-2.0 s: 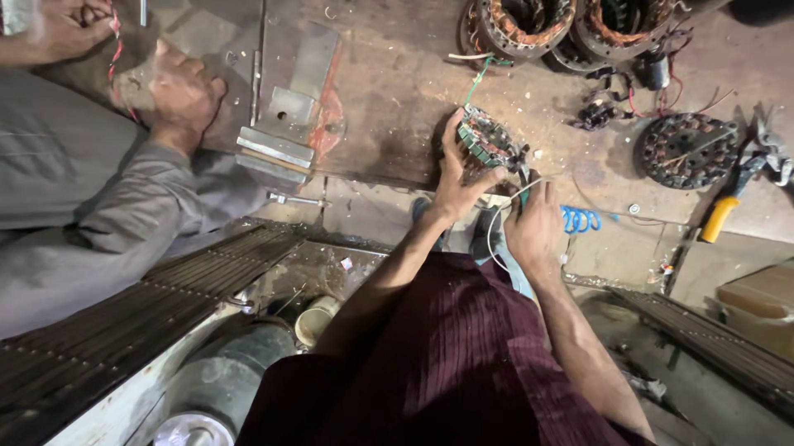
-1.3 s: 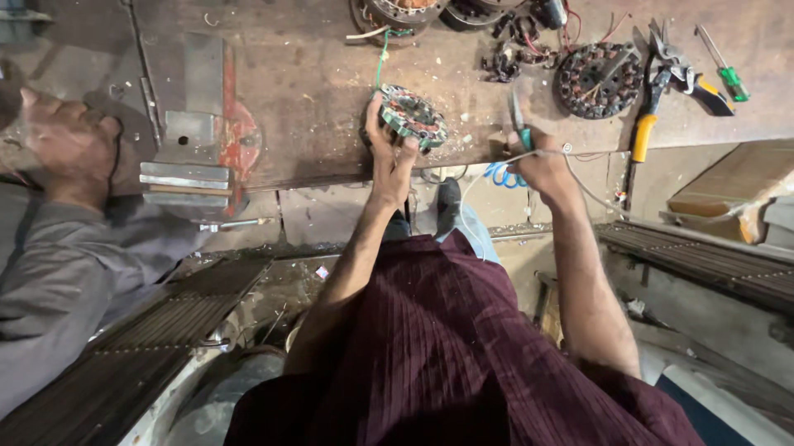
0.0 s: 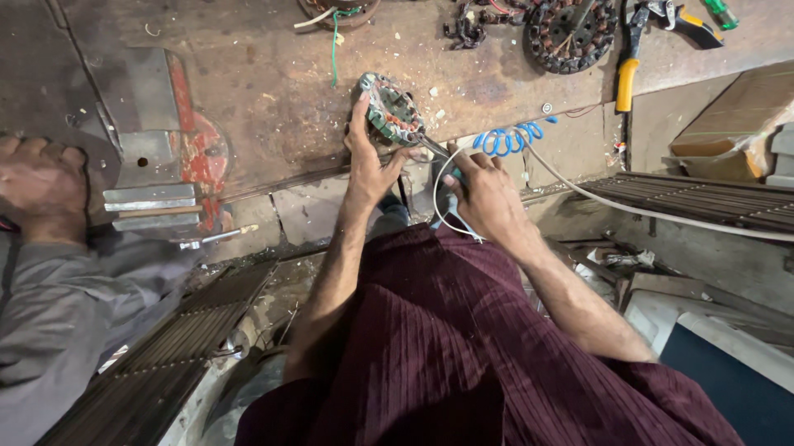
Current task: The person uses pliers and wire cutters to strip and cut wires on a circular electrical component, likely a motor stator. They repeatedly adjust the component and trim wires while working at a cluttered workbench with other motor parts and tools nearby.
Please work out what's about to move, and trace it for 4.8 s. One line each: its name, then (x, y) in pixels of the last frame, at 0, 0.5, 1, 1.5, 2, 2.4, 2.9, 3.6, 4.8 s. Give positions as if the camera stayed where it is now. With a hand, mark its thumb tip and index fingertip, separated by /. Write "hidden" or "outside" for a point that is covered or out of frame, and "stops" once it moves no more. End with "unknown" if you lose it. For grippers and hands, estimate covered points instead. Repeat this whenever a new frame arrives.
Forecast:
small green-slotted fan stator: (391, 109) (385, 104) (379, 102) (372, 96) (368, 93) (370, 105) (376, 102) (387, 101) (450, 34)
teal-handled needle-nose pliers: (447, 161) (445, 151) (433, 133) (425, 118) (426, 117) (483, 100) (483, 117) (554, 173) hidden
left hand: (420, 155)/(359, 102) (413, 146)/(365, 102) (405, 126)/(348, 84) (401, 120)/(342, 78) (400, 124)/(336, 78) (398, 127)/(339, 88) (401, 129)/(343, 88) (414, 122)/(353, 83) outside
right hand: (452, 180)/(454, 145) (442, 168)/(446, 127) (433, 149)/(436, 107) (420, 139)/(429, 93) (425, 125)/(437, 93) (472, 110)/(471, 107) (471, 143)/(468, 110) (544, 180)/(535, 149) unknown

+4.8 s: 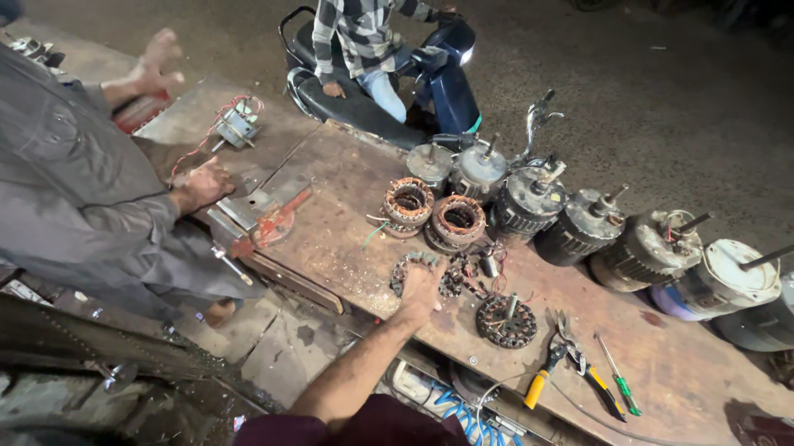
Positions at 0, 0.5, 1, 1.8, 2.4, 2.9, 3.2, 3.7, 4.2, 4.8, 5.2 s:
small green-slotted fan stator: (418, 275) (403, 265) (407, 271) (408, 288) (401, 286) (386, 281) (387, 278) (386, 289) stops
teal-handled needle-nose pliers: hidden hidden hidden outside (404, 337) (397, 330) (395, 332) (400, 337) (391, 340) (374, 342) (383, 335)
left hand: (447, 263)/(450, 268) (444, 284)/(422, 239) (427, 281)/(421, 261) (401, 288)/(407, 279) (395, 286)/(396, 278) (389, 290)/(391, 275) (384, 297)/(395, 281) (384, 301)/(399, 291) (387, 307)/(398, 300) (379, 290)/(389, 291) (387, 278)/(394, 279)

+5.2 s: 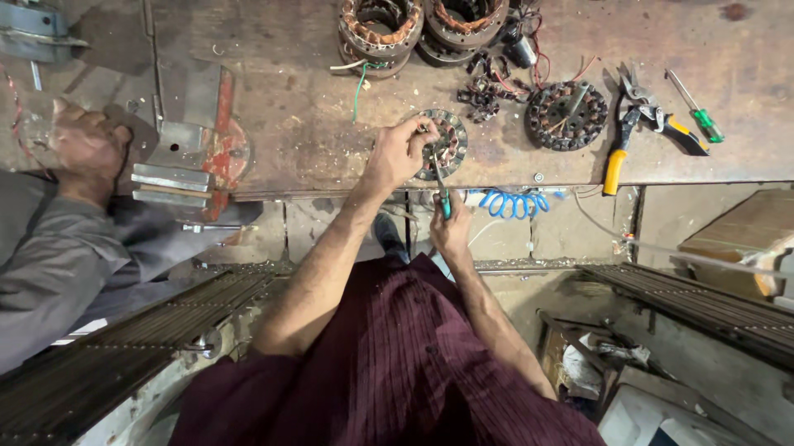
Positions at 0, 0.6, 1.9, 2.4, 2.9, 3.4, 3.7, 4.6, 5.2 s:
small green-slotted fan stator: (434, 144) (432, 146) (422, 143) (422, 145) stops
teal-handled needle-nose pliers: (443, 192) (501, 197) (435, 193) (465, 179) (435, 178) (447, 223) (460, 185) (441, 214) (457, 196)
left hand: (424, 131)/(433, 129) (416, 135)/(429, 131) (412, 138)/(423, 134) (409, 140)/(421, 133) (409, 153)/(422, 143) (413, 139)/(421, 135) (407, 143)/(417, 139) (414, 143)/(423, 139) (411, 138)/(420, 133)
right hand: (439, 195)/(440, 195) (502, 209)/(476, 218) (428, 196)/(438, 188) (462, 186)/(448, 188) (428, 180)/(421, 197) (447, 215)/(449, 201) (456, 190)/(447, 193) (437, 213)/(449, 192) (455, 201)/(444, 206)

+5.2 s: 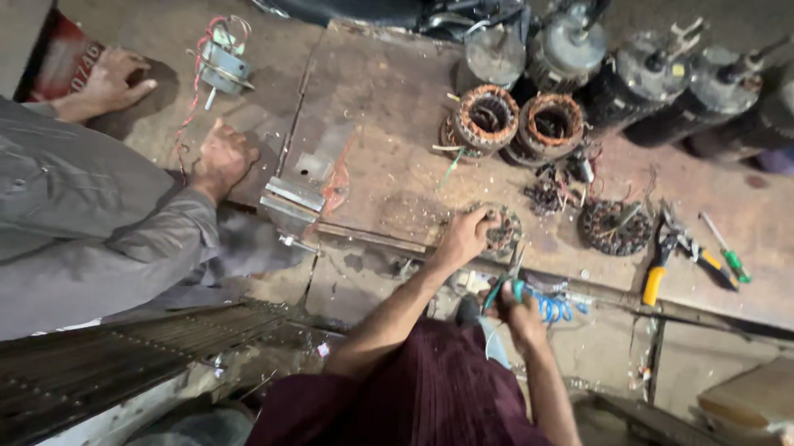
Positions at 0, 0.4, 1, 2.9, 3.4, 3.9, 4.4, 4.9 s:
small green-slotted fan stator: (494, 230) (492, 229) (498, 226) (506, 223) (509, 226) (500, 215) (491, 221) (487, 230)
teal-handled needle-nose pliers: (510, 280) (484, 307) hidden hidden (773, 244) stops
yellow-and-black-handled snips: (671, 245) (671, 245) (671, 245) (671, 245) (671, 245) (689, 267) (648, 322) (502, 313)
left hand: (488, 219)/(496, 217) (485, 220)/(493, 219) (493, 213)/(494, 206) (496, 203)/(506, 198) (497, 210)/(509, 204) (492, 198)/(504, 196) (504, 205)/(510, 205) (510, 219)/(515, 205)
right hand: (508, 284)/(495, 287) (481, 317)/(466, 310) unknown

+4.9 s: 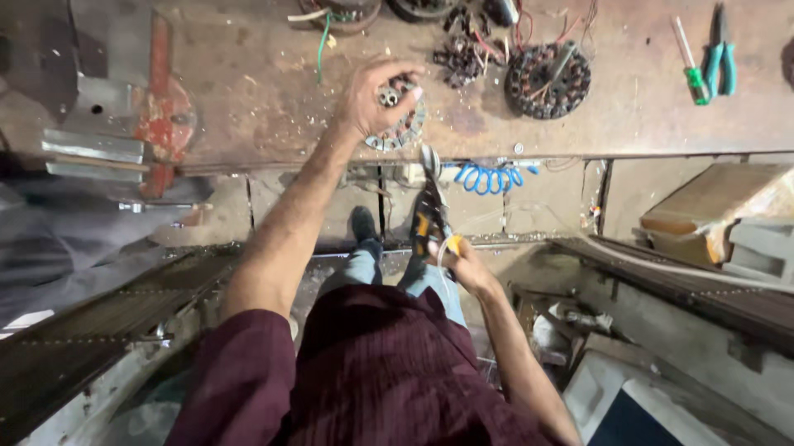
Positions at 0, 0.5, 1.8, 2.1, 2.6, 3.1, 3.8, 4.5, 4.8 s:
yellow-and-black-handled snips: (432, 208) (406, 196) (397, 205) (400, 189) (395, 203) (407, 188) (407, 181) (413, 180) (411, 174)
left hand: (414, 96)/(417, 76) (403, 99)/(420, 78) (405, 91)/(419, 77) (406, 90)/(420, 75) (404, 99)/(424, 88) stops
right hand: (433, 248)/(436, 244) (413, 234)/(404, 223) (403, 263)/(402, 247) (405, 227)/(399, 239) (393, 253)/(389, 255) (415, 228)/(405, 235) (397, 214)/(399, 225) (430, 228)/(427, 230) (407, 214)/(412, 228)

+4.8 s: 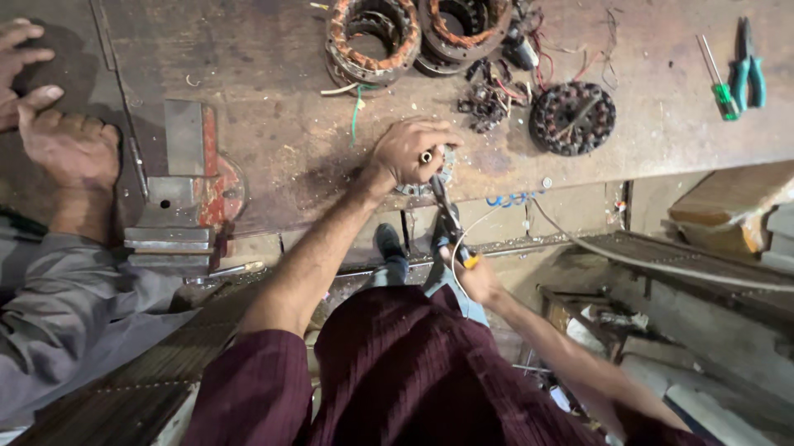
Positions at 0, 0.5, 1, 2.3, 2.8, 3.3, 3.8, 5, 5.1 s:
left hand: (437, 154)/(455, 142) (439, 153)/(459, 140) (436, 154)/(454, 132) (437, 155)/(454, 135) (435, 156)/(453, 138) (436, 150)/(443, 128) (438, 152)/(449, 130) stops
right hand: (444, 252)/(448, 263) (459, 282)/(450, 282) (452, 261)/(454, 265) (458, 264)/(456, 279) (436, 253)/(443, 273) (457, 267)/(440, 274) (445, 260)/(433, 267) (447, 270)/(434, 279) (448, 259)/(432, 273)

